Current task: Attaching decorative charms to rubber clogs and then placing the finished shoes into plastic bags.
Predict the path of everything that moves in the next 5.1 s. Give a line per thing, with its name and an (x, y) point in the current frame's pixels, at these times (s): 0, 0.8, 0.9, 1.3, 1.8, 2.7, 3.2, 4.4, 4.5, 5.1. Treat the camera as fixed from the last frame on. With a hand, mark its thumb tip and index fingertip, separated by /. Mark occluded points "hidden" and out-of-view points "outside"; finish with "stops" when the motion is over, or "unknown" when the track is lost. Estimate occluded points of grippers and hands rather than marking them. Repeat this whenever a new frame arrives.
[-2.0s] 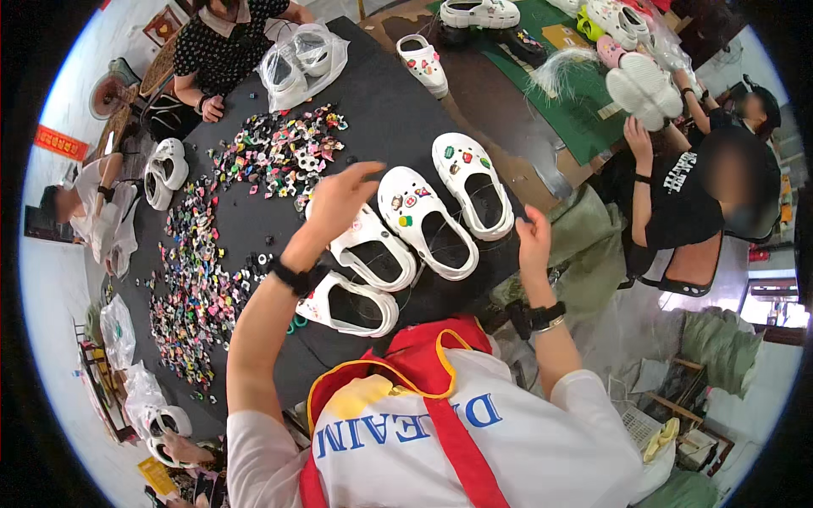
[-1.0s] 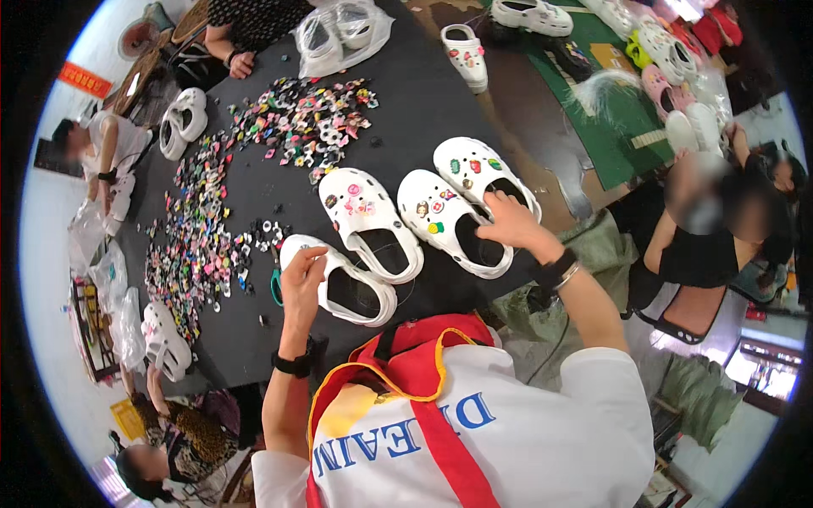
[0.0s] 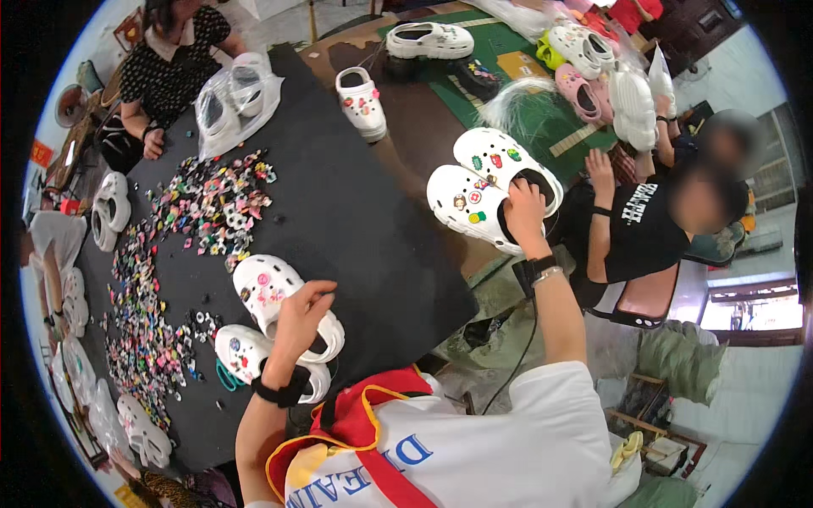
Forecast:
white clog with green and red charms: (508, 168) (534, 164) (534, 164) (534, 164) hidden hidden hidden hidden hidden hidden
white clog with cartoon and yellow-green charms: (473, 208) (504, 193) (504, 193) (504, 193) hidden hidden hidden hidden hidden hidden
white clog with pink charms: (286, 305) (286, 305) (286, 305) (286, 305) (286, 305) (286, 300) (290, 291) (315, 296) stops
white clog with cherry and blue charms: (267, 362) (267, 362) (267, 362) (267, 362) (267, 362) (263, 340) (264, 335) (332, 355) stops
round dark brown charm: (245, 295) (245, 295) (245, 295) (245, 295) (245, 295) (244, 291) (249, 280) (273, 316) (273, 317) hidden
left hand: (329, 298)/(331, 287) (307, 342)/(305, 321) (306, 345)/(304, 322) (267, 356)/(274, 343) (183, 299)/(176, 282) (272, 343)/(242, 325) (276, 353)/(239, 336) (288, 341)/(284, 322) (288, 340)/(284, 322) (296, 329)/(291, 309)
right hand: (510, 201)/(510, 190) (433, 264)/(452, 238) (410, 277)/(419, 249) (362, 322)/(356, 305) (363, 320)/(357, 306) (286, 336)/(290, 307) (289, 338)/(287, 294) (332, 338)/(327, 316) (331, 336)/(326, 313) (334, 278)/(324, 276)

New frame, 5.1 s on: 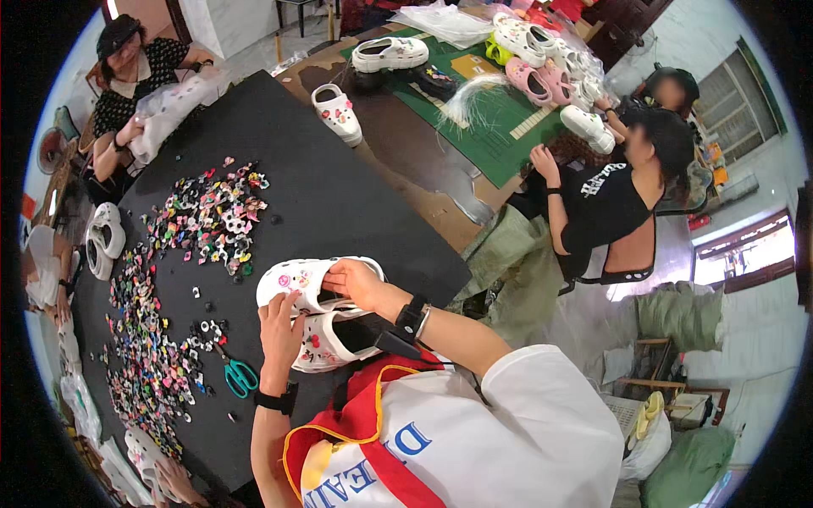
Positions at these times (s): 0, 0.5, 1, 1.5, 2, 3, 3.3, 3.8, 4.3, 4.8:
white clog with pink charms: (318, 283) (319, 283) (321, 273) (321, 269) (325, 268) (325, 267) (324, 268) (323, 271) (322, 276) (323, 282)
left hand: (301, 318)/(295, 297) (302, 318)/(296, 295) (293, 314)/(282, 293) (288, 298)/(279, 280) (285, 293)/(281, 277) (293, 294)/(287, 287) (291, 294)/(286, 290) (291, 296)/(284, 299) (291, 304)/(286, 307) (291, 309)/(287, 307)
right hand: (332, 264)/(321, 267) (324, 283)/(317, 286) (333, 258)/(321, 271) (332, 260)/(321, 265) (328, 251)/(314, 261) (322, 268)/(312, 268) (322, 269)/(312, 270) (321, 270)/(311, 271) (318, 272)/(309, 275) (319, 276)/(312, 279)

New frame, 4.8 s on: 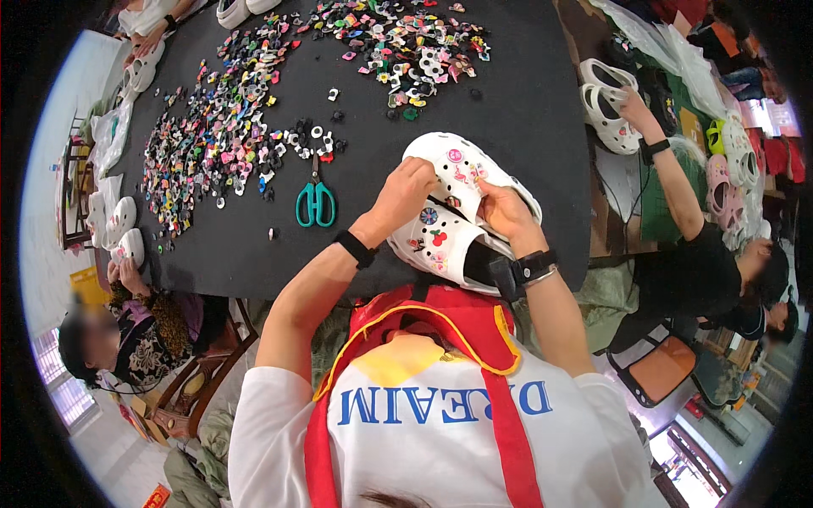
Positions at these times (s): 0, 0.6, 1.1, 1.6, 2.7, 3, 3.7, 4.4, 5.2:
left hand: (433, 184)/(432, 179) (425, 190)/(425, 175) (426, 177)/(425, 168) (422, 172)/(420, 162) (426, 169)/(437, 154) (421, 184)/(422, 175) (410, 189)/(409, 175) (412, 183)/(411, 172) (418, 186)/(413, 173)
right hand: (480, 177)/(470, 173) (460, 208)/(453, 199) (451, 217)/(465, 206) (430, 173)/(422, 163) (442, 193)/(441, 162) (434, 202)/(433, 169) (431, 177)/(425, 182) (436, 192)/(421, 180) (442, 194)/(426, 180)

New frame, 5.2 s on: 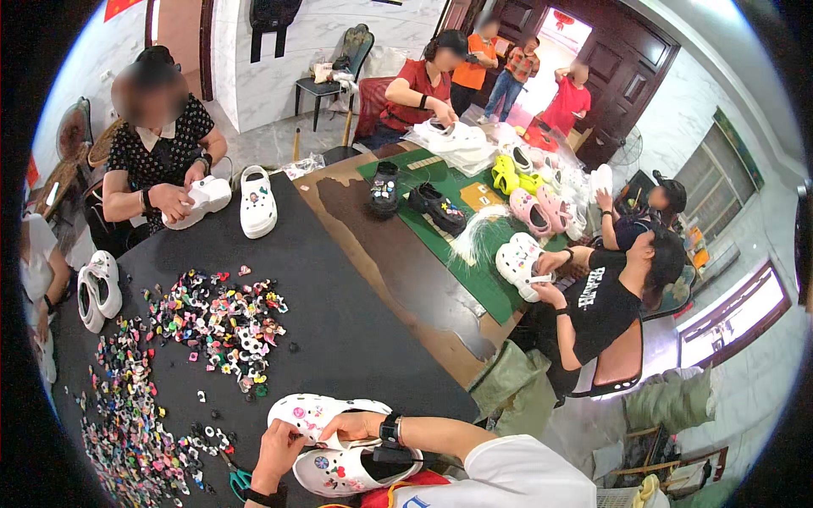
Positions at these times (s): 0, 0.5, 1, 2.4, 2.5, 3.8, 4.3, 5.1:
white clog with pink charms: (328, 418) (326, 416) (327, 414) (325, 411) (322, 415) (326, 435) (332, 420) (353, 418)
left hand: (305, 442)/(294, 435) (303, 441)/(293, 434) (299, 439)/(291, 432) (290, 440)/(281, 438) (290, 450)/(283, 450) (307, 454)/(297, 451) (308, 462)/(305, 450) (312, 461)/(309, 439)
right hand: (323, 438)/(307, 433) (318, 436)/(304, 434) (315, 435)/(304, 433) (318, 417)/(306, 414) (317, 417)/(307, 415) (336, 444)/(315, 432) (346, 443)/(331, 441) (326, 428)/(314, 430)

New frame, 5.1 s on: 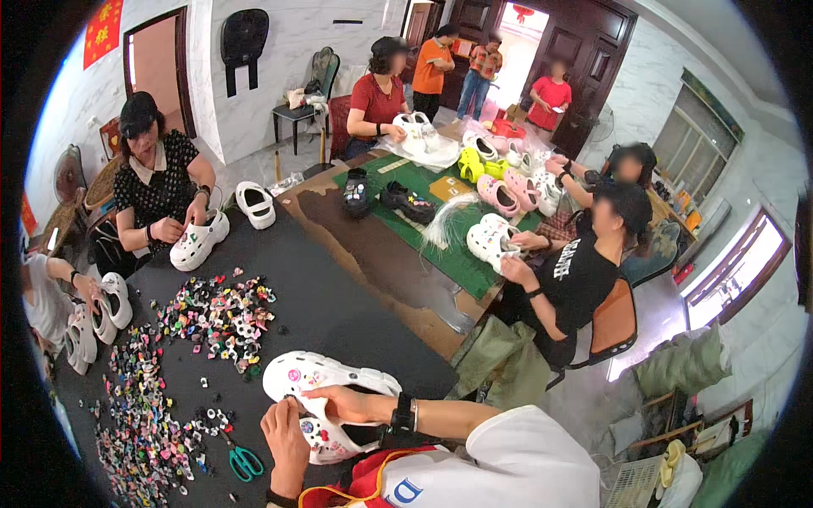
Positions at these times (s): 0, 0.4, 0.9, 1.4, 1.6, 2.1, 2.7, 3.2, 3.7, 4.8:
white clog with pink charms: (330, 382) (331, 380) (329, 384) (327, 381) (320, 386) (323, 387) (318, 375) (316, 387) (315, 388) (346, 323)
white clog with cherry and blue charms: (337, 437) (337, 437) (337, 437) (337, 437) (337, 437) (337, 437) (337, 437) (337, 437) (337, 437) (353, 371)
round dark brown charm: hidden hidden hidden hidden (299, 397) (311, 400) (303, 377) (311, 385) (315, 365) (326, 320)
left hand: (295, 423)/(290, 400) (302, 427)/(295, 403) (306, 427)/(299, 406) (331, 419)/(320, 391) (328, 418)/(317, 390) (339, 414)/(329, 390) (327, 409)/(314, 382) (324, 415)/(301, 402) (310, 399)/(302, 385) (303, 418)/(300, 408)
right hand: (308, 394)/(298, 398) (308, 385)/(306, 395) (308, 390)/(304, 399) (327, 379)/(312, 385) (321, 366)/(306, 379) (331, 366)/(316, 381) (326, 351)/(317, 360) (322, 367)/(315, 372) (329, 387)/(319, 390) (377, 347)/(369, 339)

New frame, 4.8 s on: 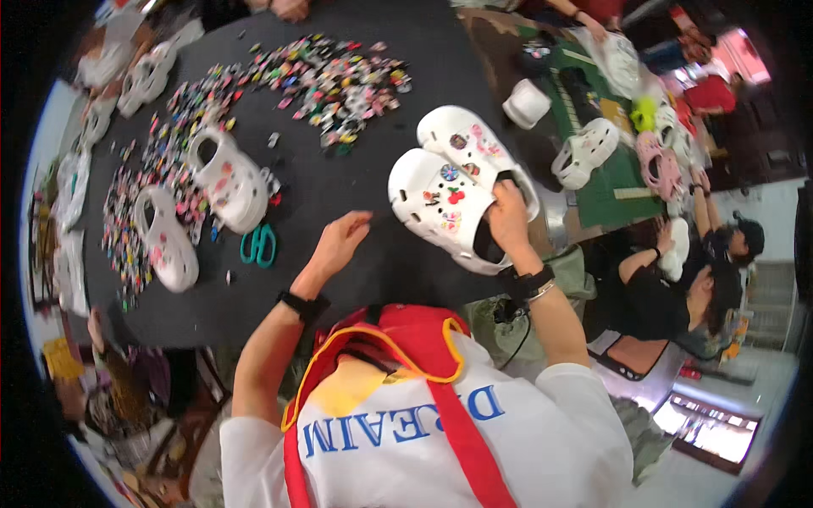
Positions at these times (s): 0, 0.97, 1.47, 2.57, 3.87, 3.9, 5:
white clog with pink charms: (480, 159) (594, 214) (570, 219) stops
white clog with cherry and blue charms: (451, 210) (561, 222) (559, 175) stops
white clog with pink and red charms: (165, 237) (165, 237) (165, 237) (169, 242) (322, 249) (331, 255) (376, 253)
white clog with planet charm: (229, 179) (229, 179) (229, 179) (229, 179) (324, 180) (336, 188) (422, 201)
left hand: (365, 228)/(367, 216) (336, 249)/(338, 242) (340, 247)/(342, 242) (169, 231)/(162, 211) (299, 226)/(308, 225) (318, 231)/(327, 232) (333, 251)/(325, 236)
right hand: (490, 203)/(488, 190) (588, 232)/(590, 230) (553, 198)/(554, 199) (457, 220)/(452, 211) (407, 291)/(430, 266) (406, 291)/(432, 263) (414, 250)/(438, 223)

